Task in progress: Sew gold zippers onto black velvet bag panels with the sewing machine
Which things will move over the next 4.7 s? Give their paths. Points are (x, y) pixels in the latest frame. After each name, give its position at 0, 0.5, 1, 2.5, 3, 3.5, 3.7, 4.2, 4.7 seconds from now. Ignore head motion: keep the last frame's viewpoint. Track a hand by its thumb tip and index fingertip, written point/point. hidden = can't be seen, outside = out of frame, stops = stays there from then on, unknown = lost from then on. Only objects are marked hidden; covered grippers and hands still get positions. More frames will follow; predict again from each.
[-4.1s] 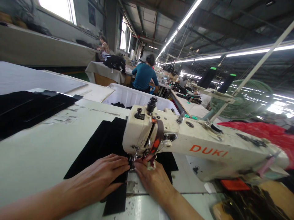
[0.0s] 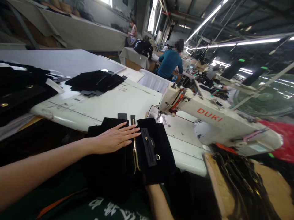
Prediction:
black velvet panel assembly with gold zipper: (131, 153) (132, 159) (133, 156) (106, 151) (133, 154) (140, 163) (143, 168) (145, 170) (137, 155)
left hand: (130, 141)/(141, 135) (131, 145)/(143, 138) (131, 148)/(143, 138) unknown

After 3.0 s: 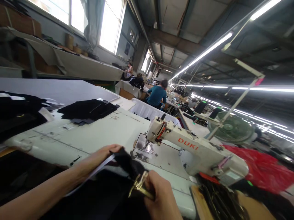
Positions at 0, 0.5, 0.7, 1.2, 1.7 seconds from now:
black velvet panel assembly with gold zipper: (117, 189) (124, 199) (127, 205) (128, 208) (122, 190)
right hand: (150, 197)/(151, 193) (139, 209)/(147, 204) (142, 214)/(143, 199) (130, 204)/(132, 198) (133, 189)/(135, 187)

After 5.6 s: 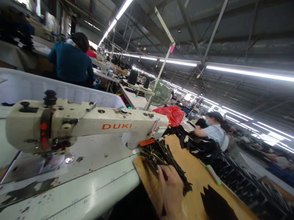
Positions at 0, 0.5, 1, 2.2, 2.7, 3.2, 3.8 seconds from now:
gold zipper on black tape: (162, 171) outside (34, 215) (34, 211) (34, 210) (38, 204) (42, 191)
right hand: (158, 168)/(155, 169) (71, 182)/(57, 185) (48, 183)/(35, 180) (32, 206)/(37, 181) (31, 206)/(38, 180) (39, 199)/(37, 178) (49, 181)/(45, 165)

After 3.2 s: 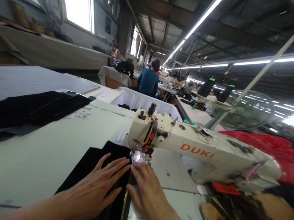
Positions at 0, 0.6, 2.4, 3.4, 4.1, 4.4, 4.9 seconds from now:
black velvet panel with leather trim and gold ring: (96, 180) (100, 171) hidden (82, 208) (91, 180) (95, 175) (100, 170)
gold zipper on black tape: (127, 193) (130, 182) (127, 206) (124, 210) (127, 188) stops
left hand: (121, 186)/(133, 168) (122, 173)/(135, 159) unknown
right hand: (128, 188)/(130, 167) (133, 174)/(133, 158) outside outside (140, 185)/(127, 171) (142, 170)/(140, 161) (141, 159)/(140, 158)

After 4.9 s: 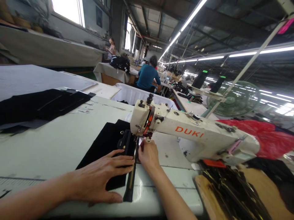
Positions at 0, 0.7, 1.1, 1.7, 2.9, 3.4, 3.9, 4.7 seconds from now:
black velvet panel with leather trim and gold ring: (109, 150) (109, 151) (110, 146) (115, 134) (117, 130) (136, 142) (155, 153) (158, 167)
gold zipper on black tape: (134, 165) (134, 165) (133, 160) (135, 147) (136, 142) (136, 149) (135, 157) (135, 167)
plain black velvet panel: (39, 105) (39, 105) (39, 105) (39, 105) (39, 105) (35, 104) (30, 104) (101, 170)
left hand: (119, 203)/(136, 168) (118, 202)/(136, 170) (119, 194)/(138, 164) (124, 164)/(138, 151) (126, 145)/(131, 133) unknown
right hand: (142, 145)/(141, 144) (143, 138)/(143, 135) (141, 158)/(134, 150) (140, 160)/(131, 152) (146, 154)/(136, 149) unknown

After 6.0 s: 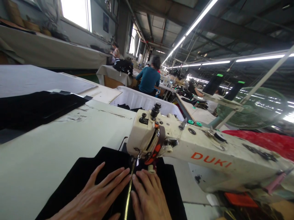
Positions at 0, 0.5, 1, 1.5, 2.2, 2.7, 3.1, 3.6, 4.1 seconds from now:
black velvet panel with leather trim and gold ring: (162, 191) (161, 191) (162, 191) (162, 188) (162, 186) (163, 213) (165, 215) outside outside
gold zipper on black tape: (130, 191) (129, 191) (130, 191) (131, 189) (131, 190) (127, 213) (127, 210) (127, 215) (126, 211)
plain black velvet panel: (87, 186) (87, 185) (89, 185) (94, 182) (97, 180) outside outside outside outside
left hand: (112, 206)/(132, 181) (108, 209)/(132, 183) (108, 205)/(132, 182) (117, 197)/(134, 171) (118, 194)/(137, 170) outside outside outside outside
right hand: (132, 188)/(131, 174) (131, 188)/(130, 175) (132, 189)/(130, 175) (135, 180)/(132, 169) (138, 178)/(133, 166) outside/(131, 207) outside outside outside

